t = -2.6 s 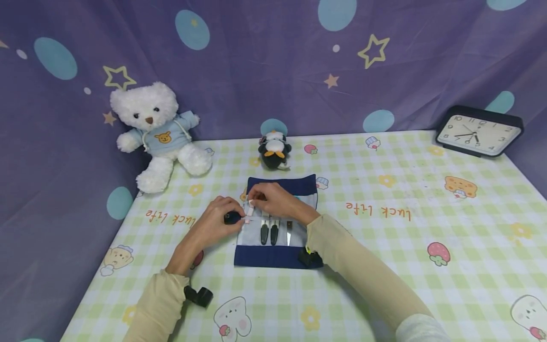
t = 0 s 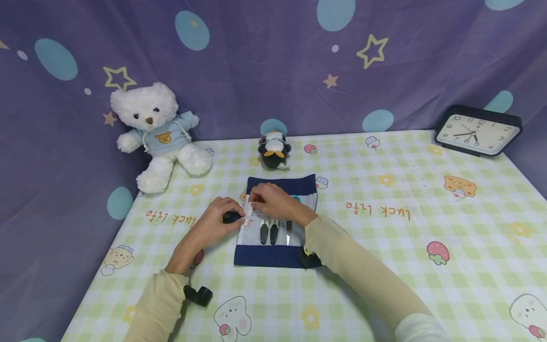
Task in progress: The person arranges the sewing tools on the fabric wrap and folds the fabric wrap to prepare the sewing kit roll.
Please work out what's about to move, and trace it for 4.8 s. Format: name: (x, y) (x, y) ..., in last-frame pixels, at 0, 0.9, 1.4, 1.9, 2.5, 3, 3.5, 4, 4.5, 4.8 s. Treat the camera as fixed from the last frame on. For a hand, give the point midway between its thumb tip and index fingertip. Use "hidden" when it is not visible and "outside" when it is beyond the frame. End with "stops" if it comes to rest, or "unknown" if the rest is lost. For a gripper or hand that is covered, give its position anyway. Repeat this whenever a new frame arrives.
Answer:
left hand: (239, 219) (239, 219) (238, 219) (238, 219) (238, 219) (237, 214) (223, 213) (224, 241) (227, 268) (228, 268)
right hand: (243, 205) (242, 206) (242, 208) (242, 208) (241, 207) (249, 196) (281, 179) (307, 175) stops

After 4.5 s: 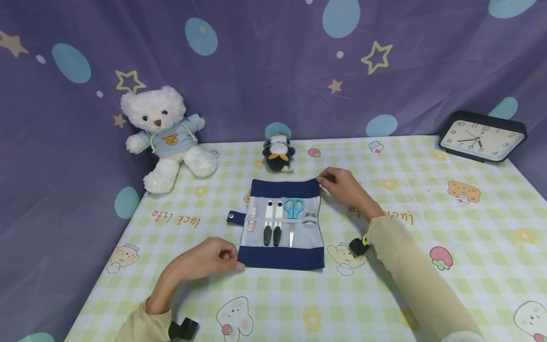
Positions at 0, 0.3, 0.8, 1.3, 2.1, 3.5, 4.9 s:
navy fabric tool wrap: (282, 223) (282, 223) (281, 226) (294, 223) (305, 216) stops
small pink and white needle case: (252, 219) (253, 218) (255, 213) (271, 203) (299, 190) stops
left hand: (230, 269) (231, 268) (228, 256) (235, 231) (255, 190) (259, 252) (256, 230)
right hand: (311, 180) (308, 180) (319, 188) (343, 208) (349, 244) (337, 253) (340, 229)

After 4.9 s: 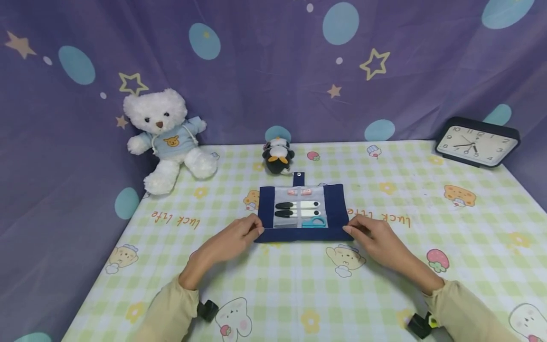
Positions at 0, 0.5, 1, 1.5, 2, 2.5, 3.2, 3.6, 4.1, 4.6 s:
navy fabric tool wrap: (303, 215) (303, 214) (302, 213) (302, 212) (302, 212) (302, 211) (301, 205) stops
left hand: (255, 231) (259, 224) (256, 225) (258, 222) (260, 220) (263, 233) (259, 215) (260, 201) (261, 199) (255, 203)
right hand: (339, 231) (339, 226) (337, 218) (333, 221) (325, 231) (326, 229) (326, 212) (326, 200) stops

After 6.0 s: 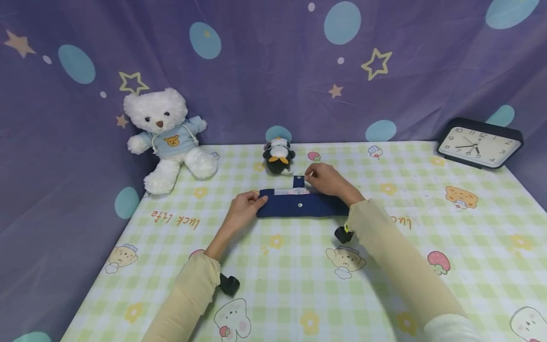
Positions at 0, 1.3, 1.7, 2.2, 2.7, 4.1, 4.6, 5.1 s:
right hand: (299, 177) (292, 179) (292, 185) (292, 196) (294, 203) (295, 211) stops

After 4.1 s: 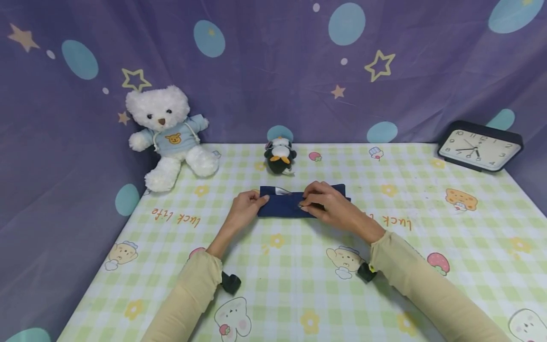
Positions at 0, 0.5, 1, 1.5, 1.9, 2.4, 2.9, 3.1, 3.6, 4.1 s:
right hand: (296, 210) (297, 211) (296, 211) (298, 212) (312, 197) (341, 202) stops

